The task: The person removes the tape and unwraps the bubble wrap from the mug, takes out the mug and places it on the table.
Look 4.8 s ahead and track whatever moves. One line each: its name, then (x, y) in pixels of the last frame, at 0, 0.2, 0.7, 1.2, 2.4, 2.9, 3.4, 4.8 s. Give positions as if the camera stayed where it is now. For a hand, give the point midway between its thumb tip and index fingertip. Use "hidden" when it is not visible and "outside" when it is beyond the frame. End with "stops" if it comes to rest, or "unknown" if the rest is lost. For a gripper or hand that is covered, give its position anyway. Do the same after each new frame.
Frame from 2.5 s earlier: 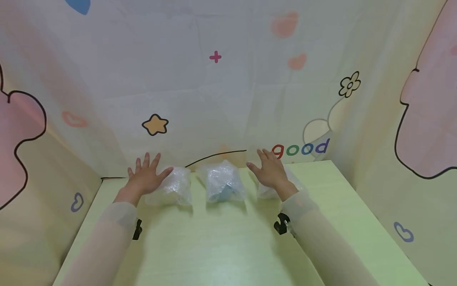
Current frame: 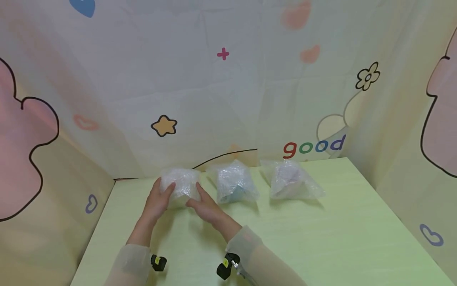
clear bubble wrap sheet: (181, 187) (180, 187) (182, 199) (196, 219) (238, 222) (238, 222) (239, 222) (245, 231)
left hand: (173, 177) (172, 179) (174, 192) (188, 209) (229, 214) (230, 216) (232, 218) (252, 223)
right hand: (197, 188) (197, 191) (201, 204) (217, 223) (259, 229) (260, 228) (261, 227) (255, 217)

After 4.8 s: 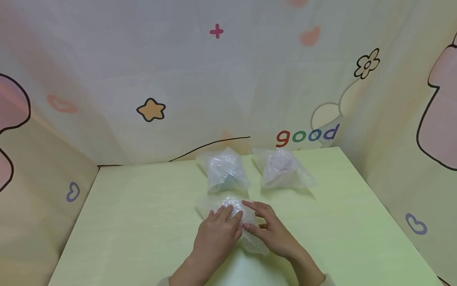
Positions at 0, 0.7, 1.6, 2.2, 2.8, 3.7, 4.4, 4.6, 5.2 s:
clear bubble wrap sheet: (236, 222) (238, 221) (237, 222) (237, 222) (238, 221) (237, 222) (237, 225) (234, 224) (224, 225)
left hand: (242, 214) (243, 213) (242, 210) (243, 211) (245, 208) (243, 211) (237, 209) (232, 205) (214, 204)
right hand: (245, 208) (246, 209) (245, 209) (245, 210) (246, 211) (245, 211) (245, 211) (245, 209) (238, 213)

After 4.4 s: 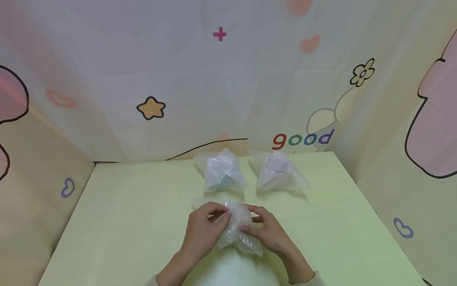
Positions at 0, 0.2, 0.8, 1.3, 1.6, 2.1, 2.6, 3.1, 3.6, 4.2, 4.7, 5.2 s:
clear bubble wrap sheet: (233, 225) (230, 224) (221, 224) (208, 225) (204, 226) stops
left hand: (234, 209) (229, 205) (211, 204) (187, 208) (177, 209) (160, 211) (157, 218) (162, 234) (161, 235) (162, 229) (169, 227) (171, 225)
right hand: (241, 211) (241, 209) (234, 213) (228, 209) stops

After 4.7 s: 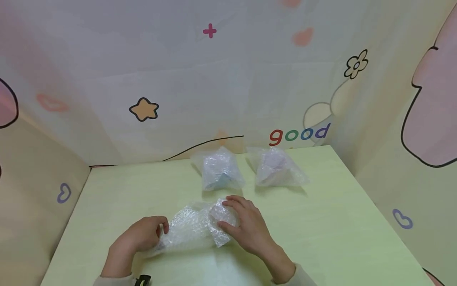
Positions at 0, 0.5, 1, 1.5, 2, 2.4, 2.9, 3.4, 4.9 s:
clear bubble wrap sheet: (199, 226) (199, 226) (207, 227) (210, 228) (213, 227) (215, 227) (220, 227) (222, 228) (224, 228)
right hand: (224, 209) (224, 209) (234, 201) (250, 193) (263, 191) (275, 191) (285, 194) (291, 199) (295, 206)

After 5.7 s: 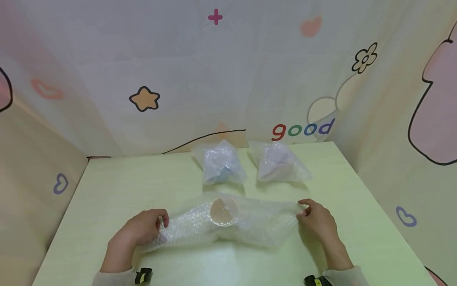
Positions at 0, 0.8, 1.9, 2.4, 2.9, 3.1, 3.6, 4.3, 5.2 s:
clear bubble wrap sheet: (224, 222) (225, 223) (224, 222) (225, 226) (223, 230) (222, 233) (220, 235) stops
left hand: (168, 221) (175, 208) (205, 204) (207, 218) (205, 252) (206, 262) (209, 279) outside (225, 283)
right hand: (297, 204) (292, 204) (247, 213) (248, 227) (247, 249) (248, 258) (251, 267) (263, 218) (258, 216)

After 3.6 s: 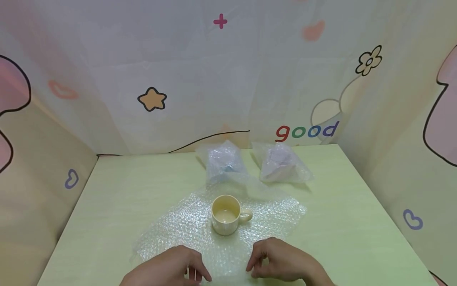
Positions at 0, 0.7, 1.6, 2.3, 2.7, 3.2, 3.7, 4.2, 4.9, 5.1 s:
left hand: (210, 275) (220, 283) (225, 280) (217, 275) (210, 273) (198, 266) (187, 252) (187, 243) (189, 250) (189, 250)
right hand: (251, 265) (264, 217) (260, 216) (264, 221) (267, 226) (269, 232) (270, 235) (270, 225) (270, 225) (270, 221)

